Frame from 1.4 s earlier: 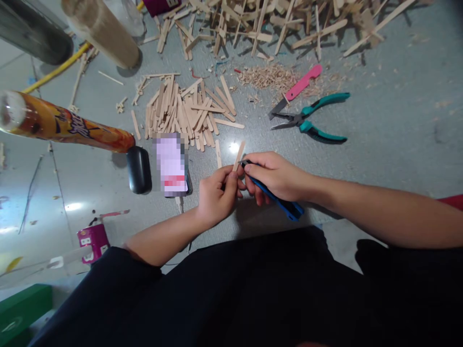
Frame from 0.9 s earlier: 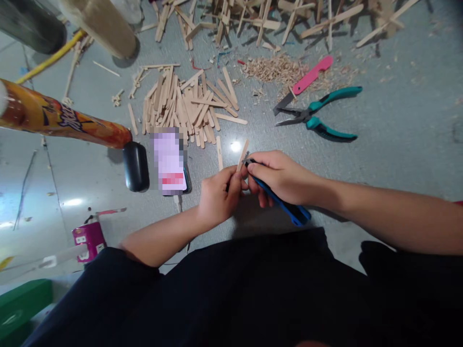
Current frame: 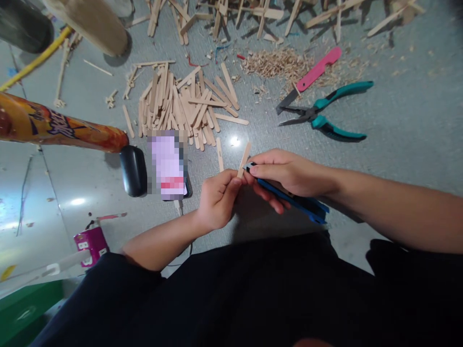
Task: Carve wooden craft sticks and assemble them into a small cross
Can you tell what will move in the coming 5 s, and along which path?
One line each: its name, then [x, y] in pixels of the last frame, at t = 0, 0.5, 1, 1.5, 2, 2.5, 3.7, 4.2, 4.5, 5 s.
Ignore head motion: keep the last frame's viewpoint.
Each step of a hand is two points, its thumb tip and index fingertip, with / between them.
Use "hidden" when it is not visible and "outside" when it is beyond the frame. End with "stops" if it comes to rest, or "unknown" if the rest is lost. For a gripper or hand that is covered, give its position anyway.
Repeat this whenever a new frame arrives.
long wooden craft stick: [245, 161] [245, 161] [246, 161] [251, 165] [247, 160] [245, 159] [251, 167] [234, 156] stops
blue utility knife: [288, 197] [287, 195] [290, 196] [300, 194] [292, 196] [288, 188] [276, 170] [269, 137] [265, 139] [265, 139]
short wooden craft stick: [232, 119] [232, 119] [232, 119] [232, 119] [232, 119] [232, 119] [232, 119] [232, 119] [232, 119] [240, 105]
left hand: [241, 177]/[247, 187] [242, 177]/[249, 184] [244, 178]/[251, 185] [248, 182]/[253, 185] [246, 177]/[249, 188] [243, 177]/[249, 181] [246, 179]/[245, 182] [234, 169]/[230, 172] [235, 166]/[229, 172] [232, 165]/[227, 170]
right hand: [246, 175]/[255, 185] [247, 174]/[254, 182] [246, 173]/[255, 182] [252, 169]/[261, 181] [250, 173]/[257, 183] [247, 168]/[256, 177] [252, 141]/[261, 151] [258, 137]/[269, 129] [242, 123]/[246, 116] [252, 122]/[256, 127]

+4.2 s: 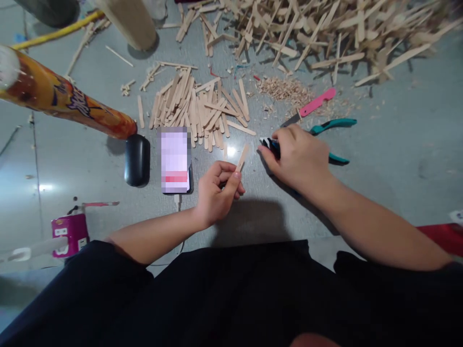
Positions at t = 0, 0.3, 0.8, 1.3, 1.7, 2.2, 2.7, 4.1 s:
long wooden craft stick: [242, 160] [245, 154] [247, 151] [241, 154] [240, 155] [240, 157] [233, 154] [240, 163]
blue utility knife: [275, 148] [282, 163] stops
teal-handled pliers: [318, 132] [318, 132] [318, 132] [318, 132] [318, 132] [318, 132] [318, 132] [331, 118]
short wooden craft stick: [242, 128] [242, 128] [253, 117] [250, 169] [251, 169] [251, 171] [254, 173] [251, 157]
left hand: [241, 171]/[235, 174] [242, 169]/[235, 174] [239, 167]/[233, 172] [241, 164]/[231, 172] [243, 166]/[234, 173] [240, 171]/[235, 175] [239, 163]/[230, 170] [248, 179]/[247, 173]
right hand: [263, 148]/[272, 142] [250, 132]/[254, 127] [261, 133]/[264, 138] [258, 178]/[261, 177] [254, 176]/[256, 175] [253, 177]/[252, 173] [257, 178]/[257, 177] [326, 131]/[310, 121]

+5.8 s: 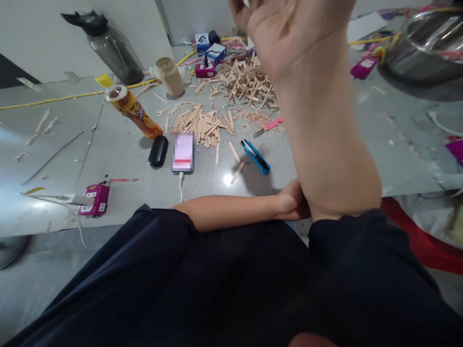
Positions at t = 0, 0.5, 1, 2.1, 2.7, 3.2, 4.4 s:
teal-handled pliers: hidden hidden hidden [257, 132] [242, 152] [239, 156] [255, 161]

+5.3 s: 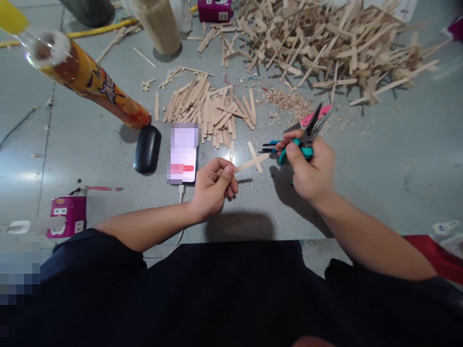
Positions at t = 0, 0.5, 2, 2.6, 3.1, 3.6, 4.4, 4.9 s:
long wooden craft stick: [251, 163] [249, 167] [258, 184] [253, 192] [251, 192] [259, 172] [259, 178] [252, 191]
blue utility knife: [279, 147] [291, 145] stops
teal-handled pliers: [304, 143] [274, 167] [273, 174] [272, 182] [271, 185] [273, 181] [277, 173] [272, 182]
left hand: [235, 165]/[231, 175] [233, 167]/[231, 176] [242, 172]/[238, 180] [242, 169]/[236, 179] [235, 174]/[234, 183] [244, 174]/[239, 187] [244, 172]/[241, 183] [246, 172]/[237, 179]
right hand: [283, 148]/[283, 141] [269, 171]/[266, 167] [275, 179]/[269, 175] [274, 190]/[271, 186] [269, 192]/[276, 189] unknown

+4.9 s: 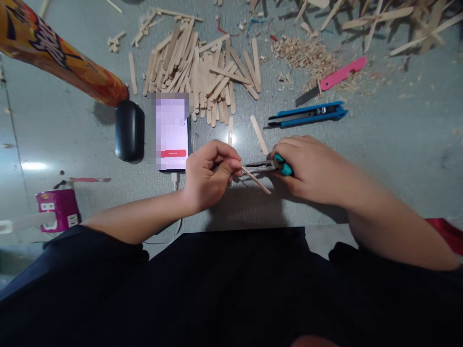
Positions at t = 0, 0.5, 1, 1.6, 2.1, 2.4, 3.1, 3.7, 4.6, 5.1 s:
long wooden craft stick: [255, 179] [252, 182] [252, 176] [261, 159] [261, 156] [260, 149] [252, 141] [242, 132] [245, 138] [239, 144]
teal-handled pliers: [279, 165] [276, 170] [280, 167] [284, 161] [287, 154] [285, 153] [282, 150] [284, 146] [289, 145] [289, 145]
short wooden craft stick: [230, 130] [230, 130] [230, 130] [230, 130] [230, 130] [230, 130] [230, 130] [230, 130] [230, 130] [230, 154]
left hand: [247, 156]/[237, 163] [239, 160]/[233, 169] [248, 152]/[234, 164] [247, 147]/[232, 169] [239, 158]/[235, 179] [235, 152]/[232, 172] [230, 146]/[227, 167] [227, 139]/[223, 159] [226, 142]/[234, 145] [215, 145]/[223, 154]
right hand: [272, 172]/[283, 171] [273, 176]/[281, 172] [275, 172]/[289, 172] [273, 166]/[289, 167] [283, 156]/[288, 155] [280, 154]/[284, 154] [277, 155]/[276, 153] [266, 153]/[278, 141] [252, 150]/[251, 148] [230, 151]/[224, 151]

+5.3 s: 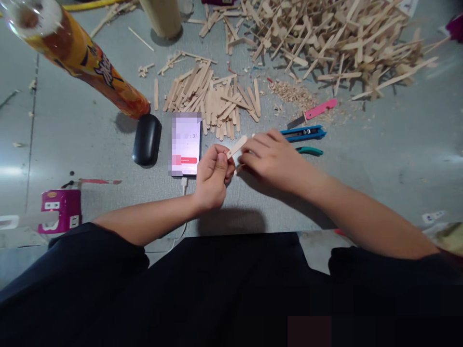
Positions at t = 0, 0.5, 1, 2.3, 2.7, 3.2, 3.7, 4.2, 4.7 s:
long wooden craft stick: [236, 147] [261, 157] [258, 149] [242, 135] [242, 135] [240, 132] stops
blue utility knife: [299, 134] [294, 134] [309, 116] [275, 145] [292, 118] [289, 118] [298, 124] [293, 131] [298, 131]
short wooden craft stick: [237, 169] [251, 159] [251, 159] [251, 159] [251, 159] [251, 159] [251, 159] [251, 159] [241, 178]
left hand: [231, 149]/[229, 162] [248, 158]/[238, 160] [247, 152]/[241, 157] [239, 145]/[238, 162] [238, 143]/[237, 162] [236, 142]/[236, 160] [235, 142]/[236, 159] [235, 144]/[237, 158] [233, 149]/[239, 160]
right hand: [246, 161]/[245, 162] [295, 137]/[291, 130] [307, 126]/[305, 111] [277, 148]/[269, 128] [295, 130]/[299, 134] [290, 131]/[297, 142] [300, 136]/[296, 126] [286, 139]/[284, 136] [258, 168]/[256, 173]

